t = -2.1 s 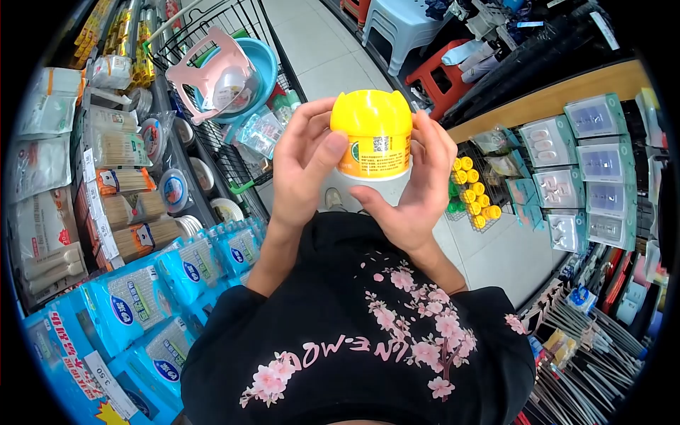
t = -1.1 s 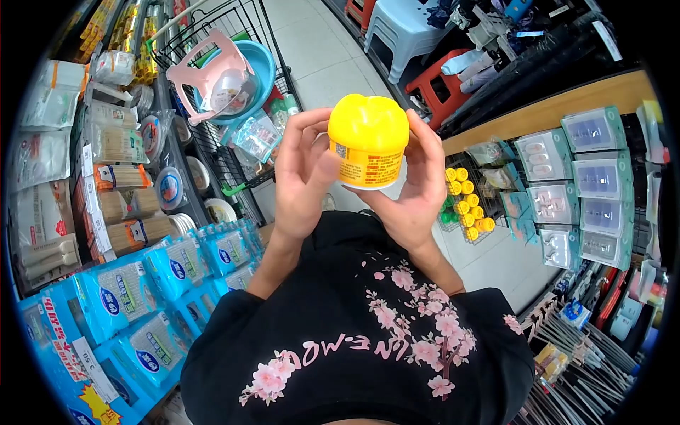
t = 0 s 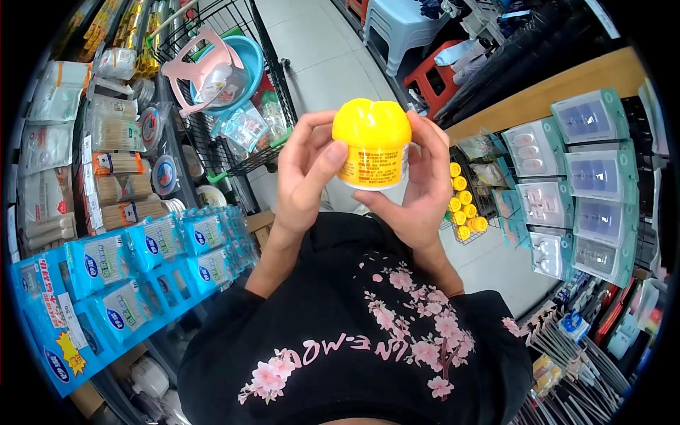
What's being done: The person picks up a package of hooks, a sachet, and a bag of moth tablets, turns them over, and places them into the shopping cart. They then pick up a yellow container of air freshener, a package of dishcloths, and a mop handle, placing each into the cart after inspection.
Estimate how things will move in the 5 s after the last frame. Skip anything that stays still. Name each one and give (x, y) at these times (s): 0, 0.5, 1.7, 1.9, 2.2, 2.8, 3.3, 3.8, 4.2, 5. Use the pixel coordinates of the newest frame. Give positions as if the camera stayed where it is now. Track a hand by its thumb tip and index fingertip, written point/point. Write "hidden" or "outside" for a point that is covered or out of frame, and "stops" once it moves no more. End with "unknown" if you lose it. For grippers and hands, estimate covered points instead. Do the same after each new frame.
yellow air freshener container: (371, 142) (429, 155) (244, 123) (219, 91) (193, 69) (205, 76) stops
left hand: (339, 147)/(344, 117) (415, 163)/(405, 128) (252, 129)/(230, 113) (224, 93)/(209, 83) (200, 68)/(187, 64) (214, 77)/(201, 77) (205, 68)/(201, 70) (272, 38)/(257, 37) (320, 32)/(288, 29) (322, 74)/(260, 77)
right hand: (353, 194)/(410, 116) (419, 206)/(470, 138) (258, 135)/(236, 104) (225, 98)/(211, 76) (198, 71)/(187, 59) (206, 72)/(206, 69) (206, 54)/(207, 54) (273, 42)/(266, 38) (319, 34)/(295, 26) (324, 67)/(268, 70)

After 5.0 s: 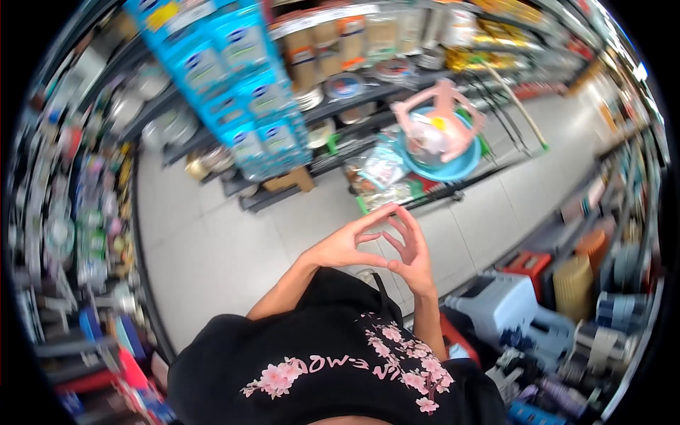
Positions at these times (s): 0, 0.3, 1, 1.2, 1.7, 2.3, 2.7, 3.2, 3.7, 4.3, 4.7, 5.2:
left hand: (385, 263)/(392, 203) (338, 268)/(335, 206) (253, 267)/(256, 207) (234, 269)/(245, 212) (220, 273)/(246, 228) (238, 227)/(257, 181) (279, 153)/(282, 117) (275, 114)/(273, 97) (241, 71)/(226, 66) (231, 71)/(223, 72) (218, 52)/(173, 62) (209, 56)/(175, 60)
right hand: (387, 267)/(401, 210) (342, 267)/(346, 205) (249, 264)/(265, 205) (231, 266)/(254, 211) (219, 272)/(256, 231) (238, 222)/(269, 182) (280, 152)/(294, 117) (279, 115)/(279, 93) (258, 63)/(266, 48) (261, 57)/(268, 49) stops

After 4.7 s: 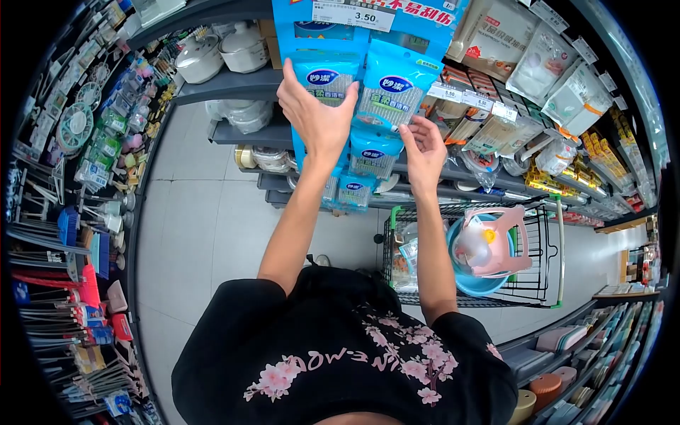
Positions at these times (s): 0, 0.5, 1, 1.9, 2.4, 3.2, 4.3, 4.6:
blue dishcloth package: (324, 87) (315, 86) (314, 90) (321, 84) (319, 82) (315, 99) (318, 89) (318, 102)
left hand: (357, 88)/(290, 64) (345, 89)/(294, 63) (330, 95)/(296, 66) (342, 95)/(299, 61) (347, 74)/(302, 49) (315, 87)/(304, 56) (347, 91)/(306, 54) (332, 94)/(310, 57)
right hand: (403, 128)/(413, 118) (402, 128)/(410, 119) (401, 134)/(407, 124) (399, 133)/(410, 124) (384, 97)/(397, 86) (386, 99)/(394, 86) (389, 104)/(396, 90) (392, 101)/(399, 90)

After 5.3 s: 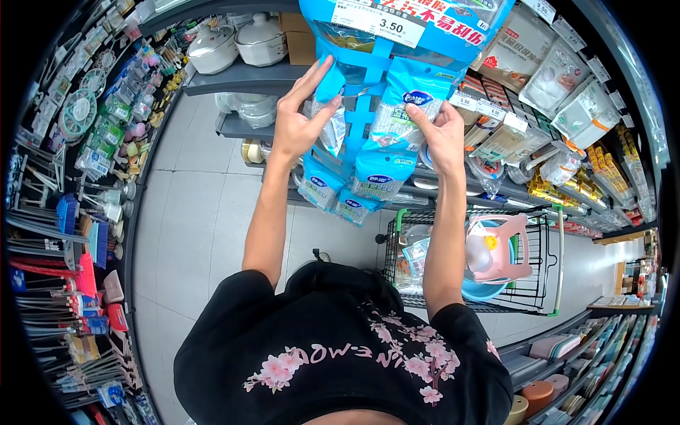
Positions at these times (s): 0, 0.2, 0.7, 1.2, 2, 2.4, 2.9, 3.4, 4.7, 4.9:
blue dishcloth package: (329, 108) (327, 108) (299, 108) (307, 107) (300, 112) (295, 115) (284, 124) (270, 128) (469, 343) (478, 349)
left hand: (339, 101)/(331, 61) (336, 102)/(330, 63) (300, 97)/(301, 70) (307, 102)/(309, 79) (306, 123)/(303, 90) (303, 127)/(295, 93) (293, 137)/(284, 92) (282, 137)/(264, 89) (459, 352)/(459, 327) (460, 367)/(463, 344)
right hand: (412, 108)/(417, 96) (411, 107)/(416, 95) (425, 96)/(431, 87) (426, 100)/(432, 91) (391, 110)/(411, 89) (338, 97)/(327, 79) (332, 96)/(330, 82) (324, 151)/(332, 126) (473, 355)/(473, 337) (483, 364)/(483, 347)

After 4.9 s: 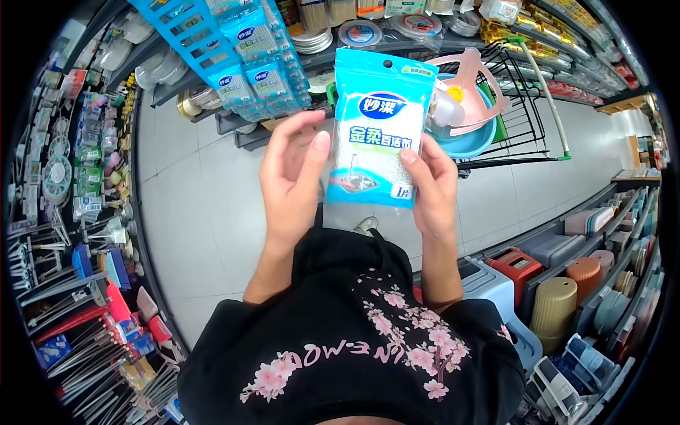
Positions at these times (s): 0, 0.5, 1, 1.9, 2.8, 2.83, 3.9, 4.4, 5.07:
blue dishcloth package: (379, 130) (347, 140) (352, 110) (310, 87) (473, 89) (472, 89) (471, 98) (469, 105) (469, 105)
left hand: (324, 140)/(321, 113) (292, 159)/(347, 135) (324, 154)/(342, 116) (315, 126)/(295, 88) (463, 102)/(463, 90) (463, 103)/(464, 91) (470, 104)/(468, 101) (480, 106)/(478, 97) (406, 130)/(442, 87)
right hand: (403, 152)/(396, 131) (433, 207)/(402, 191) (386, 174)/(405, 133) (339, 123)/(353, 105) (470, 103)/(475, 103) (470, 104)/(476, 103) (469, 100)/(467, 105) (485, 101)/(485, 91) (411, 123)/(449, 94)

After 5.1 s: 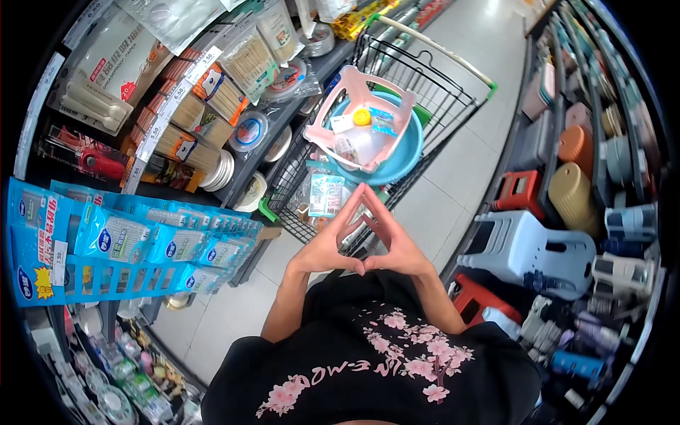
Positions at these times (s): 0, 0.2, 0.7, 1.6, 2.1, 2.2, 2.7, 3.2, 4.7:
left hand: (367, 277)/(361, 186) (350, 330)/(365, 234) (386, 387)/(449, 333) outside outside outside outside outside unknown
right hand: (367, 270)/(372, 187) (351, 321)/(375, 237) (389, 391)/(452, 337) outside outside outside unknown

